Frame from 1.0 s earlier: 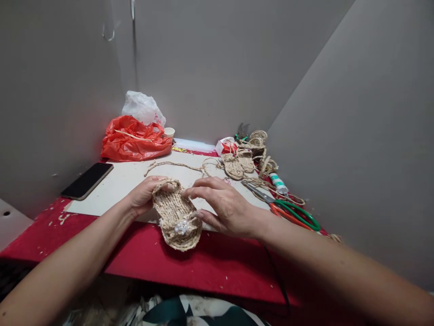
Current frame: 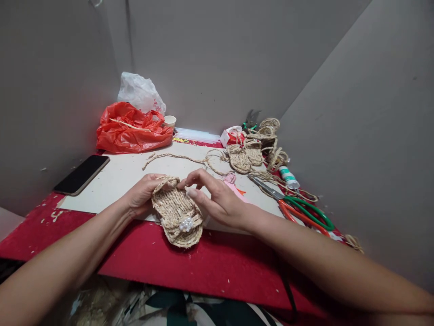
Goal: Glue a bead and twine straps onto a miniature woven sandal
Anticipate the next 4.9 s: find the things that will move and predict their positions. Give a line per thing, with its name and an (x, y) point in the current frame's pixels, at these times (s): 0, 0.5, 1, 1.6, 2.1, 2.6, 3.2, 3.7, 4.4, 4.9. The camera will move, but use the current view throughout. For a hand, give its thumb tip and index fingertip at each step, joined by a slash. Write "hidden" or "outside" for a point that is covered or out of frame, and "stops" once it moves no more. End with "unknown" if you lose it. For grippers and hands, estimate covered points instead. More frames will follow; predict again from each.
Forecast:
miniature woven sandal with white bead: (178, 213) (178, 211) (175, 212) (170, 185) (165, 171) (172, 171) (177, 190) (183, 207) (186, 209) (192, 211)
left hand: (177, 188)/(176, 189) (178, 188)/(177, 186) (174, 187)/(173, 187) (156, 170)/(156, 165) (151, 163)/(152, 156) (160, 165)/(161, 160) (167, 176)/(161, 171) (180, 189)/(167, 177) (184, 197)/(173, 176) (176, 188)/(177, 174)
right hand: (189, 192)/(186, 189) (189, 180)/(188, 182) (188, 177)/(186, 178) (191, 188)/(186, 178) (173, 187)/(166, 190) (182, 187)/(173, 187) (219, 160)/(216, 152) (179, 186)/(178, 171) (183, 191)/(182, 172) (190, 191)/(189, 172)

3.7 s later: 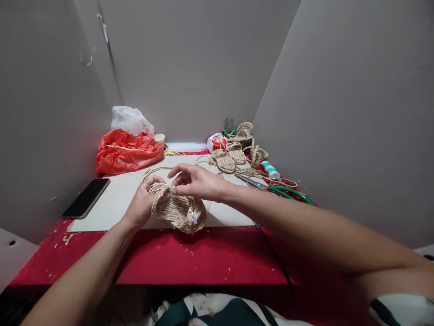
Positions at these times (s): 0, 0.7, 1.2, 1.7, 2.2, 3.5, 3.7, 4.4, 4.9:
miniature woven sandal with white bead: (179, 209) (181, 211) (187, 212) (185, 219) (182, 223) (189, 222) (190, 227) stops
left hand: (174, 194)/(163, 187) (178, 200)/(168, 185) (170, 194)/(171, 183) (176, 197)/(172, 192) (173, 196)/(172, 195) (177, 193)/(179, 194) (180, 202)/(177, 196) (182, 210)/(174, 198) (182, 210)/(174, 199)
right hand: (173, 192)/(170, 181) (177, 196)/(174, 180) (183, 195)/(180, 180) (178, 199)/(178, 184) (178, 201)/(178, 190) (184, 206)/(185, 192) (181, 211)/(181, 196) (179, 212)/(178, 198) (184, 212)/(180, 198)

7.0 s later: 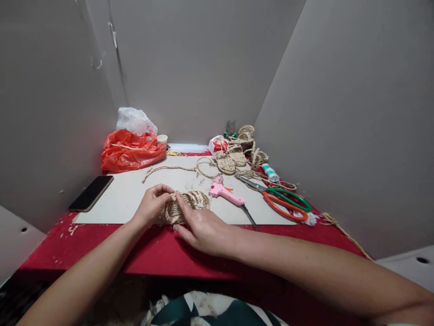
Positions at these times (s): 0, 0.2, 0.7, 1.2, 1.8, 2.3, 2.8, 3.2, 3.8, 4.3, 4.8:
miniature woven sandal with white bead: (185, 206) (184, 208) (185, 212) (178, 206) (177, 205) (177, 206) (174, 203) (185, 216) (182, 217) (186, 222) (193, 224)
left hand: (174, 197)/(172, 193) (173, 200)/(174, 196) (171, 191)/(173, 197) (170, 187)/(183, 188) (157, 189)/(174, 187) (156, 193)/(182, 189) (147, 191)/(181, 185) (158, 197)/(191, 191) (162, 202)/(187, 198) (168, 206)/(189, 198) (173, 210)/(197, 206)
right hand: (178, 227)/(176, 194) (176, 232)/(174, 199) (175, 239)/(173, 206) (176, 240)/(167, 206) (181, 240)/(170, 209) (192, 250)/(174, 201) (203, 263)/(206, 210) (196, 264)/(191, 214) (188, 258)/(179, 203) (187, 229)/(170, 201) (189, 232)/(167, 214)

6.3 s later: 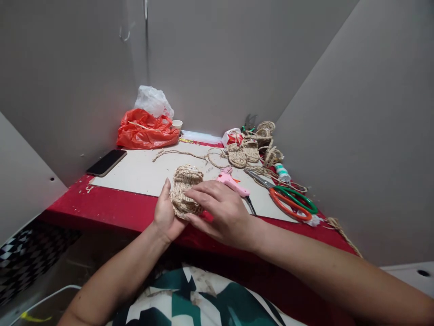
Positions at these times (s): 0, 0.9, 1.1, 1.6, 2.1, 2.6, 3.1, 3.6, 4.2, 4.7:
miniature woven sandal with white bead: (186, 192) (180, 163) (178, 164) (188, 147) (189, 145) (190, 129) (193, 128) (174, 179) stops
left hand: (172, 179)/(194, 175) (160, 153)/(182, 151) (163, 151)/(181, 148) (171, 134)/(192, 138) (171, 135)/(196, 146) (150, 128)/(160, 136) (149, 134)/(145, 140) (148, 132)/(148, 139) (171, 148)/(172, 151) (177, 155)/(180, 162)
right hand: (188, 214)/(183, 196) (196, 190)/(195, 155) (202, 173)/(202, 137) (228, 135)/(218, 131) (202, 114)/(189, 120) (204, 108)/(201, 112) (209, 113)/(204, 115) (175, 140)/(180, 143) (170, 149)/(166, 148) (175, 155)/(174, 160)

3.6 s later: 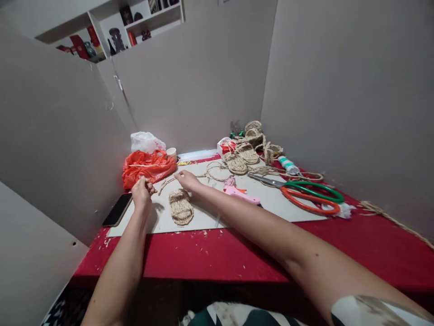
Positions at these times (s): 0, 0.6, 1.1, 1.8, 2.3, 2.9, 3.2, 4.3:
left hand: (147, 175)/(148, 182) (169, 185)/(171, 186) (176, 189)/(180, 194) (179, 189)/(185, 196) (187, 193)/(189, 192) (169, 184)/(171, 197) (173, 187)/(171, 202) (166, 181)/(166, 187)
right hand: (172, 174)/(178, 175) (168, 187)/(164, 186) (173, 191)/(175, 194) (192, 179)/(194, 184) (184, 194)/(186, 197) (181, 208)/(169, 197) (185, 215)/(172, 202) (181, 218)/(174, 201)

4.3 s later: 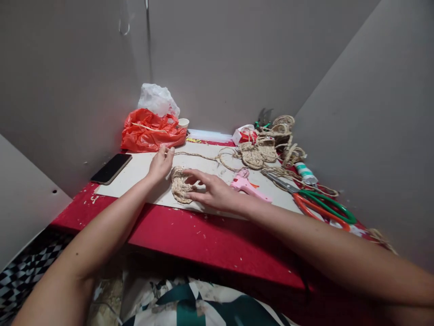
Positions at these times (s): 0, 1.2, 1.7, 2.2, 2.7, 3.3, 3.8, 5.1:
miniature woven sandal with white bead: (182, 185) (203, 181) (215, 188) (215, 187) (209, 193) (212, 183) (214, 185) (208, 191)
left hand: (173, 149)/(171, 156) (183, 184)/(183, 183) (198, 197)/(196, 195) (196, 199)/(193, 201) (199, 208)/(190, 210) (192, 189)/(191, 202) (201, 196)/(189, 213) (206, 205)/(191, 222)
right hand: (185, 194)/(180, 174) (207, 174)/(203, 175) (223, 183)/(216, 183) (221, 184)/(213, 186) (217, 191)/(210, 193) (216, 177)/(210, 179) (216, 184)/(212, 188) (213, 193)/(212, 197)

